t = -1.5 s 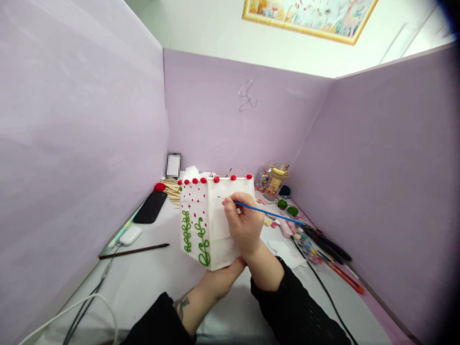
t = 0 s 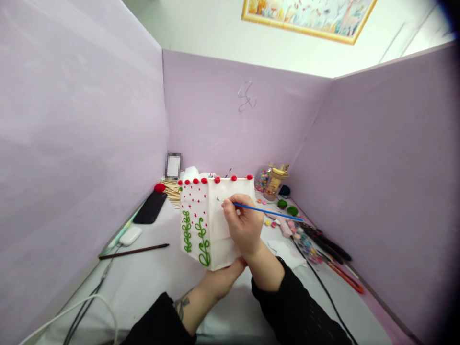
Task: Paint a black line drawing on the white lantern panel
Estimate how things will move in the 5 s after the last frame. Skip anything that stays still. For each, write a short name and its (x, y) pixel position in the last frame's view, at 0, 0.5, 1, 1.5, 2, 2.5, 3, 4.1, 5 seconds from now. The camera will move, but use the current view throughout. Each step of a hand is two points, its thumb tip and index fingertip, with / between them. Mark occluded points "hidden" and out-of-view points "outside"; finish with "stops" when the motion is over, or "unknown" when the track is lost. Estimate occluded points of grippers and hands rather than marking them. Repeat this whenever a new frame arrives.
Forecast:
blue paintbrush: (262, 211) (262, 210) (262, 210) (262, 210) (263, 210) (264, 210) (272, 218) (260, 231) (260, 230)
left hand: (244, 251)/(241, 230) (246, 252)/(242, 230) (245, 252)/(243, 233) (245, 253)/(245, 237) (246, 253)/(243, 235) (245, 254)/(246, 237) (246, 251)/(244, 234) (245, 252)/(246, 239) (247, 250)/(246, 238)
right hand: (228, 200)/(226, 207) (229, 201)/(226, 207) (229, 201)/(226, 207) (231, 201)/(228, 206) (233, 200)/(229, 206) (233, 201)/(230, 207) (236, 204)/(235, 206) (230, 206)/(228, 211) (229, 206)/(227, 211)

